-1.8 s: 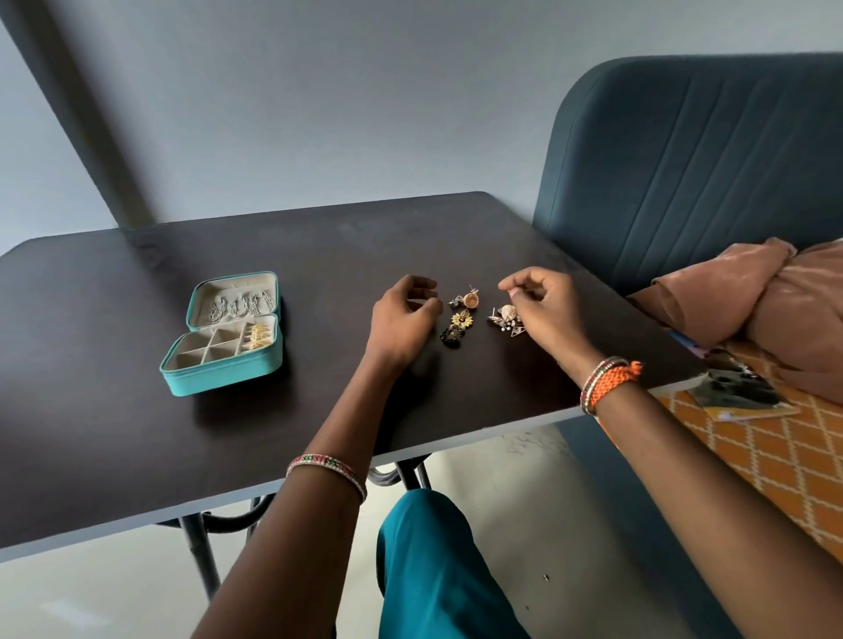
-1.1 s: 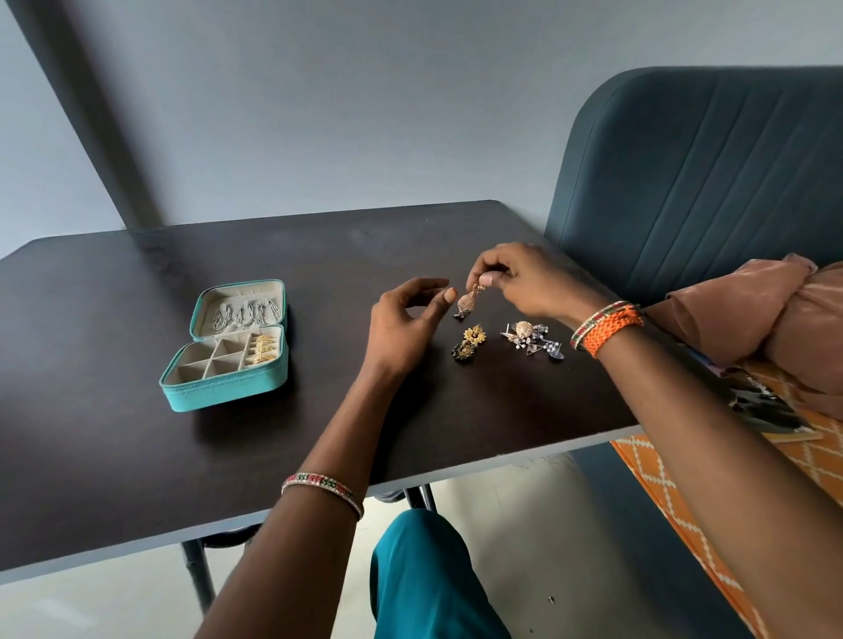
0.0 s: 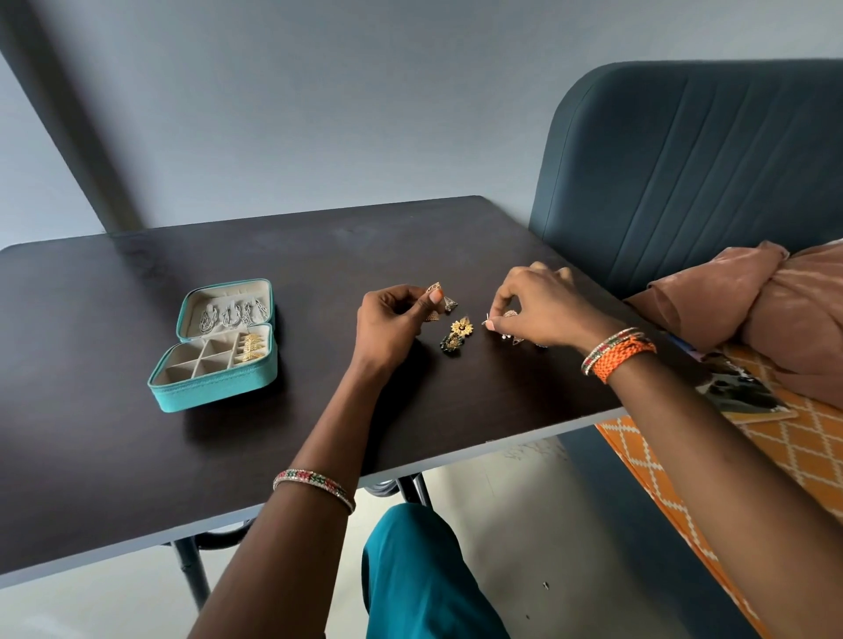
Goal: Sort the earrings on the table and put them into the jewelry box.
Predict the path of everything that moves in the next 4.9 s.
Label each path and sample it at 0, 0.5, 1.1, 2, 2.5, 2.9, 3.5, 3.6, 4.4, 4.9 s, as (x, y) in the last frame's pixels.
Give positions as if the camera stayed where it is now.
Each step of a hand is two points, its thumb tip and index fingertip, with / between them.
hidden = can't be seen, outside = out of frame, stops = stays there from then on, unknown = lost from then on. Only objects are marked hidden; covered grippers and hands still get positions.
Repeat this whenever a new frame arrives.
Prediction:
peach and gold drop earring: (436, 294) (383, 282) (333, 278) (344, 309) (343, 307) (341, 306) stops
peach and gold drop earring: (490, 323) (431, 280) (355, 286) (359, 308) (351, 305) stops
left hand: (437, 287)/(443, 305) (381, 275)/(391, 281) (342, 281)/(339, 285) (340, 292)/(334, 303) (339, 287)/(328, 301) (303, 270)/(311, 275) (338, 295)/(328, 303) (335, 300)/(329, 304) (322, 299)/(323, 299) (391, 307)/(396, 306)
right hand: (485, 320)/(493, 322) (426, 265)/(421, 259) (358, 293)/(345, 277) (349, 291)/(352, 296) (353, 283)/(365, 309) (432, 259)/(420, 260) (335, 289)/(363, 300) (340, 295)/(367, 293) (367, 292)/(380, 291) (459, 294)/(454, 291)

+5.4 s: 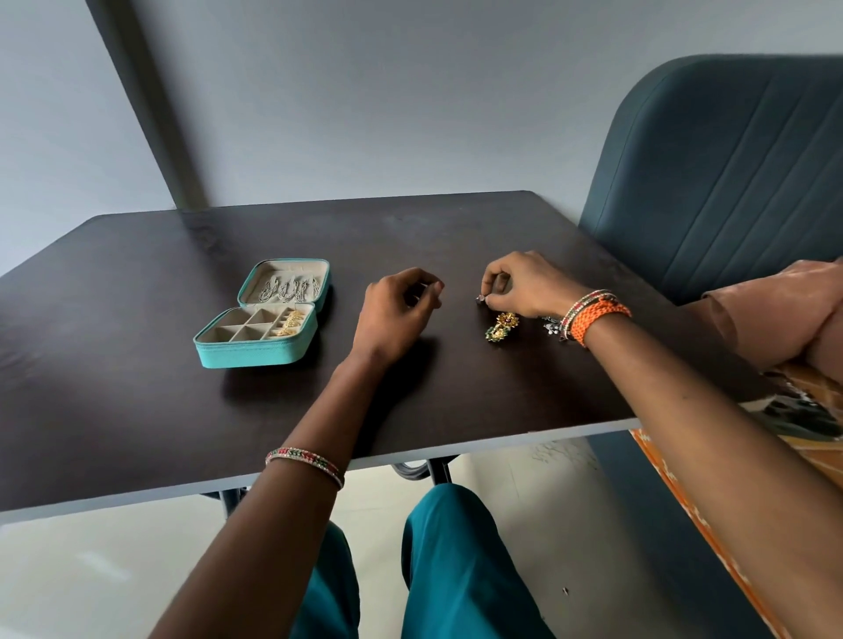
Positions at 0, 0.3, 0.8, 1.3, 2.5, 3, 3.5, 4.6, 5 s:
small triangular earring: (481, 299) (462, 281) (461, 323) (465, 333) (442, 352) (408, 363) (375, 374) (358, 373) (360, 370)
small triangular earring: hidden hidden hidden hidden (454, 344) (400, 363) (389, 373) (373, 374) (373, 372)
left hand: (438, 284)/(441, 289) (448, 288)/(454, 288) (455, 307)/(453, 314) (462, 316)/(462, 315) (447, 351)/(449, 344) (383, 355)/(375, 356) (369, 350)/(361, 352) (325, 344)/(330, 345) (331, 346)/(333, 349)
right hand: (484, 303)/(486, 300) (462, 282)/(468, 285) (492, 324)/(478, 309) (554, 326)/(561, 333) (457, 335)/(450, 336) (397, 350)/(384, 349) (383, 354)/(373, 355) (364, 355)/(380, 341) (363, 353)/(382, 331)

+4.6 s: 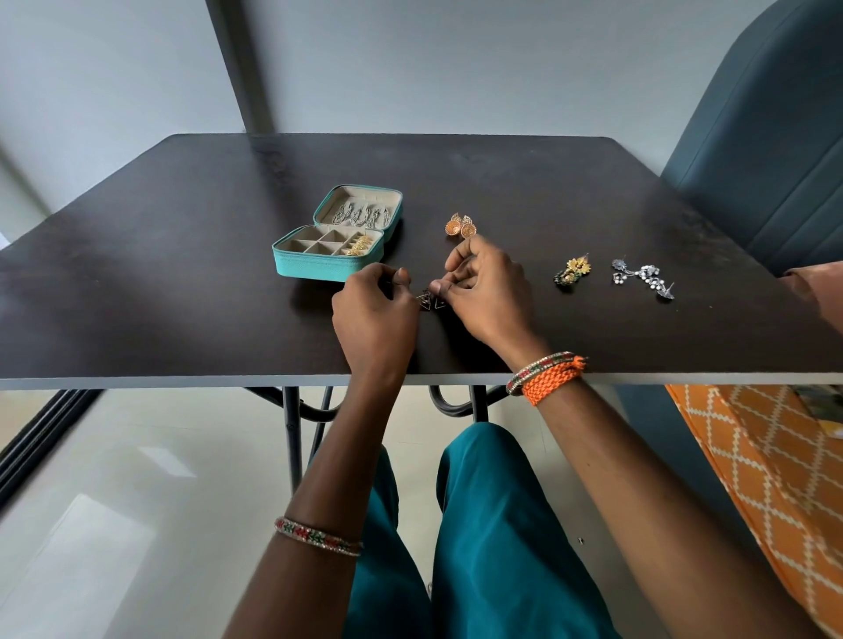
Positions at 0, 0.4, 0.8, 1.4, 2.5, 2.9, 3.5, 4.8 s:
gold and green flower earring: (578, 266) (578, 266) (578, 266) hidden (589, 254) (584, 253) (586, 244) (573, 246)
gold and green flower earring: (566, 278) (566, 278) (566, 278) (566, 278) (566, 278) (566, 278) (566, 278) (582, 255)
left hand: (397, 267)/(400, 270) (403, 269)/(403, 274) (413, 279)/(412, 281) (470, 245)/(478, 257) (585, 265)/(575, 263) (561, 246)/(573, 260) (585, 244)/(588, 248) (565, 240)/(571, 252)
right hand: (431, 283)/(450, 270) (431, 281)/(452, 261) (450, 278)/(460, 265) (557, 265)/(561, 258) (605, 250)/(594, 257) (599, 254)/(594, 251) (600, 252)/(593, 253) (593, 236)/(591, 243)

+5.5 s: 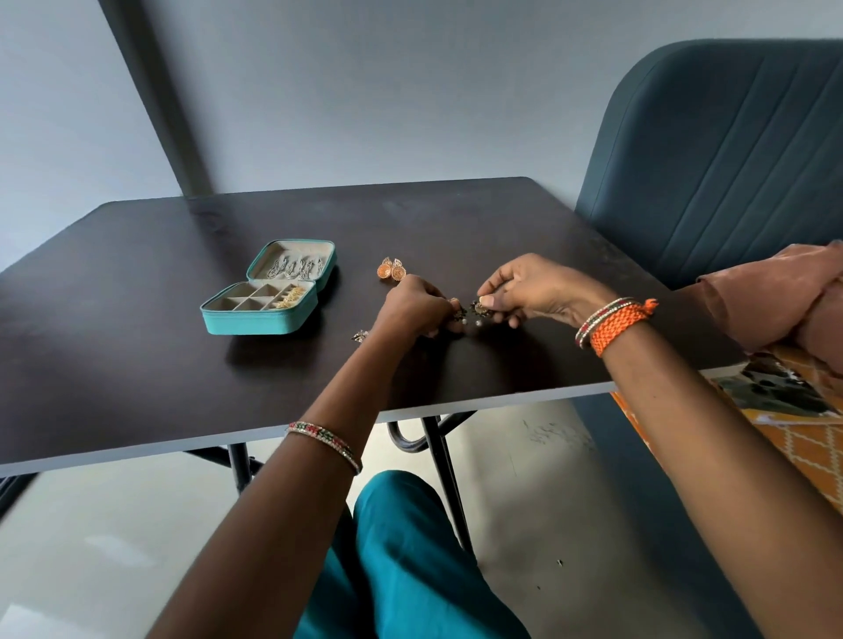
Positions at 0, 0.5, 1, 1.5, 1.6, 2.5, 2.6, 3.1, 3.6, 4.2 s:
gold and green flower earring: (460, 315) (451, 311) stops
silver dangling earring: hidden hidden hidden (540, 296) (540, 296) (549, 308) (542, 300) (523, 296) (523, 291) (461, 270)
silver dangling earring: hidden hidden hidden (567, 302) (567, 302) (562, 296) (555, 296) (534, 300) (530, 277) (475, 265)
left hand: (454, 300)/(453, 315) (452, 294)/(446, 310) (441, 275)/(433, 307) (510, 248)/(517, 257) (525, 266)/(533, 272) (555, 292)/(550, 279) (541, 281)/(538, 278) (521, 263)/(516, 266) (517, 246)/(518, 246) (461, 239)/(463, 242)
right hand: (482, 306)/(482, 301) (464, 300)/(467, 296) (486, 283)/(481, 277) (592, 256)/(581, 253) (587, 278)/(582, 277) (553, 281)/(548, 292) (552, 269)/(538, 280) (530, 287)/(524, 288) (527, 253)/(531, 230) (483, 249)/(474, 233)

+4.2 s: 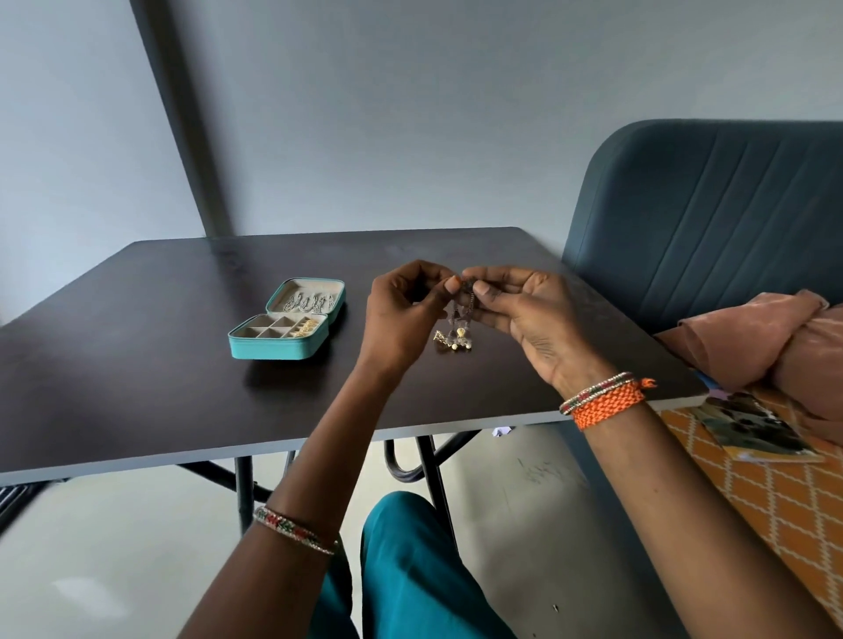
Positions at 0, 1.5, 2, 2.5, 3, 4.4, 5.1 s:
peach and gold drop earring: (389, 306) (389, 306) (389, 306) (389, 306) (390, 307) (386, 241) (381, 241)
peach and gold drop earring: (401, 307) (401, 307) (401, 307) (401, 308) (402, 309) (396, 241) (403, 240)
silver dangling earring: (454, 307) (543, 384) (533, 371) (540, 365) stops
silver dangling earring: (466, 303) (551, 377) (542, 369) stops
left hand: (455, 281)/(456, 284) (535, 354)/(539, 358) (529, 342)/(521, 344) (445, 275)/(457, 282) (381, 290)/(375, 298) (386, 240)/(387, 244) (387, 247)/(383, 241)
right hand: (473, 290)/(466, 277) (552, 359)/(544, 349) (537, 342)/(537, 344) (530, 295)/(520, 297) (407, 299)/(407, 303) (397, 245)/(393, 233) (402, 237)/(399, 230)

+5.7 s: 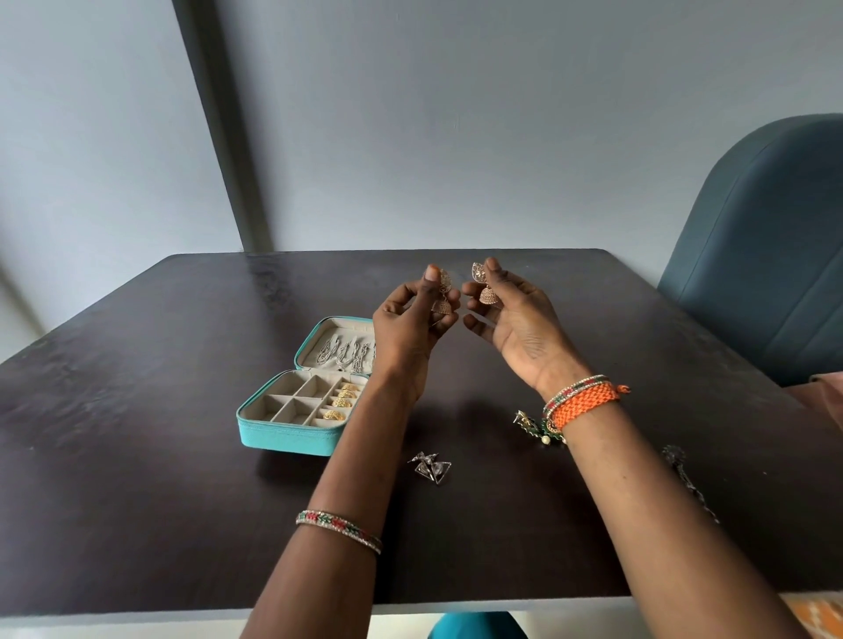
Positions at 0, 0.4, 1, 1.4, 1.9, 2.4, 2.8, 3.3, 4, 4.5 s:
peach and gold drop earring: (444, 292) (447, 291) (443, 291) (429, 310) (291, 337) hidden hidden hidden hidden hidden
peach and gold drop earring: (483, 286) (476, 298) (468, 300) (455, 316) (337, 328) (307, 351) (306, 366) (290, 372) (298, 379) (301, 390)
turquoise jewelry box: (311, 389) (311, 389) (311, 389) (311, 389) (311, 389) (311, 389) (319, 398) stops
left hand: (435, 273)/(446, 285) (445, 287)/(450, 287) (454, 288)/(444, 297) (420, 301)/(433, 305) (294, 334)/(293, 336) (291, 367)/(285, 369) (300, 389)/(284, 387) (291, 382)/(280, 384) (291, 381)/(285, 382) (289, 375)/(285, 379)
right hand: (483, 265)/(476, 276) (477, 283)/(468, 270) (465, 296)/(457, 283) (446, 308)/(441, 287) (339, 320)/(333, 306) (309, 346)/(304, 333) (305, 360)/(300, 346) (295, 360)/(293, 351) (304, 372)/(296, 368) (307, 378)/(305, 369)

